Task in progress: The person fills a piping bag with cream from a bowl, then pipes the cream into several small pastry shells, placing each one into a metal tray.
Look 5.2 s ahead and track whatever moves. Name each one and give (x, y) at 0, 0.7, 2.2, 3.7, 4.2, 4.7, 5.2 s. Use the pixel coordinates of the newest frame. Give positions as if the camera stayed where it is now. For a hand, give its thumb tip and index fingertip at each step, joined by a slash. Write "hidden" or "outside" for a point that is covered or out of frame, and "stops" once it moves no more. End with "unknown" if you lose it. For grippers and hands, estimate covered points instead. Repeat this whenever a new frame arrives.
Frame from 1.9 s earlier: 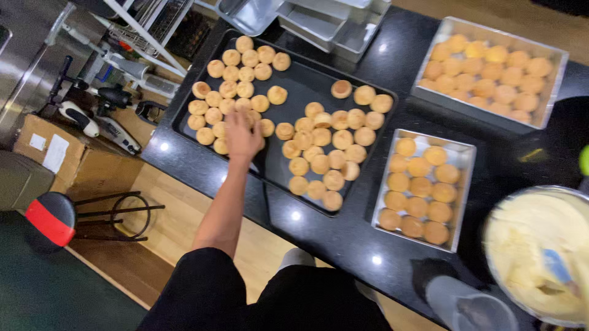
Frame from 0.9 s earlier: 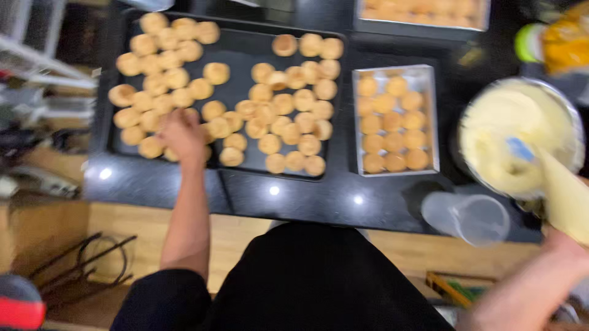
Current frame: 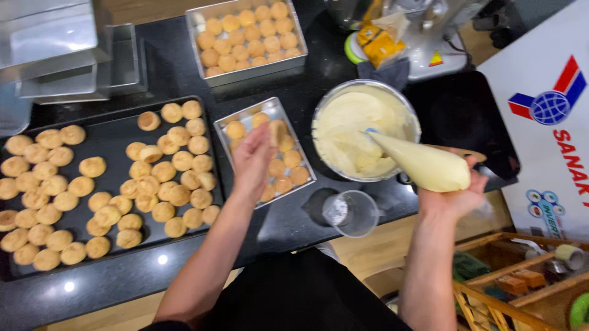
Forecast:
round golden pastry shell: (276, 133) (352, 122) (369, 135) (367, 138) (370, 139) (374, 141) (381, 141)
left hand: (268, 139)/(267, 126) (344, 121)/(347, 114) (370, 138)/(369, 124) (368, 136)/(365, 125) (371, 139)/(366, 127) (379, 144)/(372, 130) (385, 146)/(380, 132)
right hand: (486, 182)/(471, 171) (497, 165)/(476, 175) (484, 151)/(469, 172) (491, 158)/(471, 173) (486, 163)/(468, 176) (493, 169)/(476, 176) (501, 165)/(481, 181)

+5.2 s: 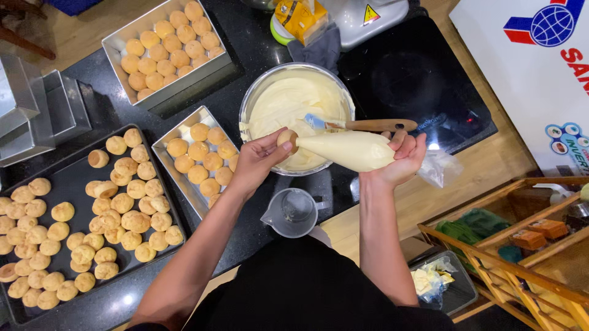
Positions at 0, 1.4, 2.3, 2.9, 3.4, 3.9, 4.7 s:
cream-filled piping bag: (354, 150) (393, 167) (382, 156) (377, 172) (373, 188) (387, 175) (396, 179)
small metal tray full of pastries: (198, 158) (198, 158) (198, 158) (198, 158) (198, 158) (197, 166) (186, 153)
round golden pastry shell: (287, 140) (302, 170) (83, 135) (36, 121) outside stops
left hand: (287, 146)/(289, 129) (304, 181)/(311, 164) (62, 132)/(70, 121) (5, 94)/(10, 97) (114, 166)/(118, 171) (185, 177)/(178, 180) (181, 162)/(175, 165)
right hand: (425, 138)/(403, 160) (470, 171)/(445, 185) (428, 164)/(424, 157) unknown

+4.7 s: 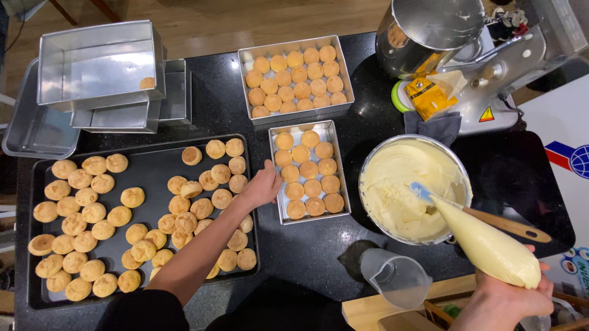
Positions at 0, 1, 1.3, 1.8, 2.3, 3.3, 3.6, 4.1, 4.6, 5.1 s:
cream-filled piping bag: (491, 248) (492, 241) (492, 239) (500, 239) (511, 229) (499, 241) (503, 238) (493, 231) (479, 226) (497, 238)
small metal tray full of pastries: (309, 171) (290, 68) (288, 63) (293, 94) stops
rectangular metal tray: (99, 64) (99, 64) (99, 64) (99, 64) (117, 62) (283, 209) (315, 238) (309, 232) stops
round golden pastry shell: (177, 185) (177, 185) (177, 185) (177, 185) (177, 185) (177, 185) (177, 185) (177, 185) (171, 212) (158, 207)
left hand: (281, 174)/(271, 175) (259, 71)/(252, 70) (258, 65)/(253, 63) (240, 78)/(234, 88) (111, 82)/(137, 100) (260, 236)/(255, 235) (288, 254)/(279, 247) (204, 255)/(192, 255) (172, 209)/(163, 205) (153, 205)/(145, 202)
right hand: (543, 278)/(547, 268) (549, 258)/(552, 250) (547, 254)/(549, 247) (543, 250)/(544, 240) (528, 240)/(525, 229) (556, 268)/(556, 255) (557, 258)/(550, 243) (535, 246)/(521, 231) (522, 238)/(504, 222) (553, 256)/(545, 240)

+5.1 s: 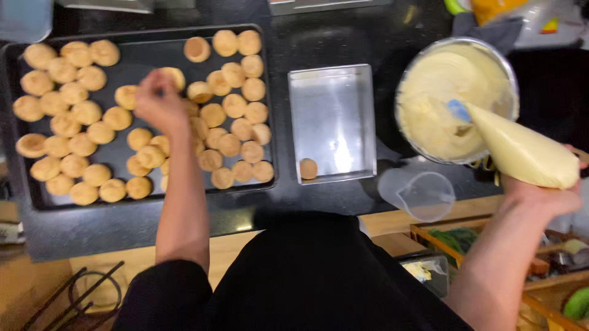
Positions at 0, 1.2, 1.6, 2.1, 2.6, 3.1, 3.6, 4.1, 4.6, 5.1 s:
cream-filled piping bag: (525, 150) (527, 154) (534, 150) (529, 148) (526, 148) (532, 151) (533, 150) (541, 155) (579, 172) (584, 174)
round golden pastry shell: (171, 80) (484, 141) (480, 141) (477, 140) (479, 139) (479, 142) (481, 140) (487, 144) (502, 144) (504, 140)
left hand: (166, 76)/(157, 71) (484, 151)/(473, 124) (484, 152)/(471, 125) (482, 148)/(469, 122) (485, 148)/(472, 124) (484, 149)/(471, 124) (487, 151)/(470, 124) (490, 149)/(480, 129) (500, 142)/(496, 129) (504, 127)/(494, 134)
right hand: (578, 168)/(578, 151) outside outside outside outside outside outside outside outside outside

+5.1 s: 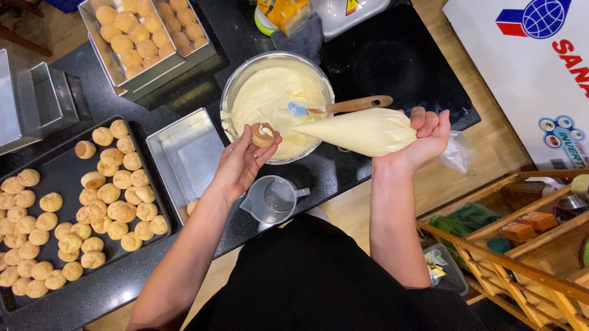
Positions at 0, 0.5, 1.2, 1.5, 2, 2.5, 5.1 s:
cream-filled piping bag: (364, 131) (361, 135) (380, 143) (378, 150) (365, 151) (374, 150) hidden
round golden pastry shell: (262, 134) (265, 133) (291, 155) (273, 146) (228, 158) (225, 202) (227, 200)
round golden pastry shell: (70, 243) (70, 243) (70, 243) (70, 243) (70, 243) (70, 243) (56, 216)
left hand: (245, 126)/(269, 130) (267, 139)/(265, 123) (291, 167)/(299, 144) (274, 151)/(279, 136) (210, 155)/(221, 147) (221, 202)/(218, 196) (48, 212)/(40, 212)
right hand: (447, 114)/(427, 137) (440, 121)/(421, 141) (460, 141)/(440, 155) (445, 144)/(433, 156) (420, 140)/(413, 152) (426, 141)/(423, 155) unknown

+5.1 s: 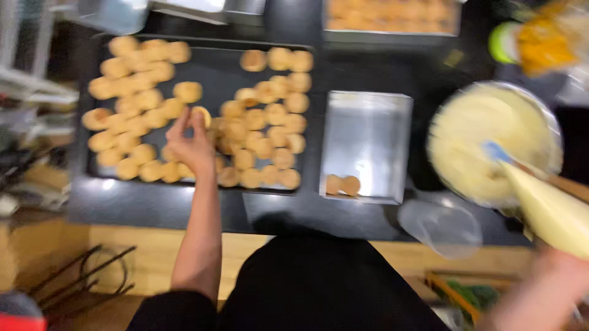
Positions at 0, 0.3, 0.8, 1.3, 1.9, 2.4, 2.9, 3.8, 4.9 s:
cream-filled piping bag: hidden (536, 217) (571, 225) outside outside outside (587, 224) (584, 224) outside
round golden pastry shell: (200, 118) (413, 150) (556, 204) (564, 205) (560, 204) (557, 202) (557, 202) (558, 202) (586, 213)
left hand: (207, 114)/(198, 109) (397, 144)/(400, 132) (528, 198)/(529, 182) (546, 210)/(537, 183) (544, 207)/(536, 183) (540, 205)/(532, 183) (541, 204)/(532, 182) (544, 208)/(531, 183) (558, 221)/(575, 194)

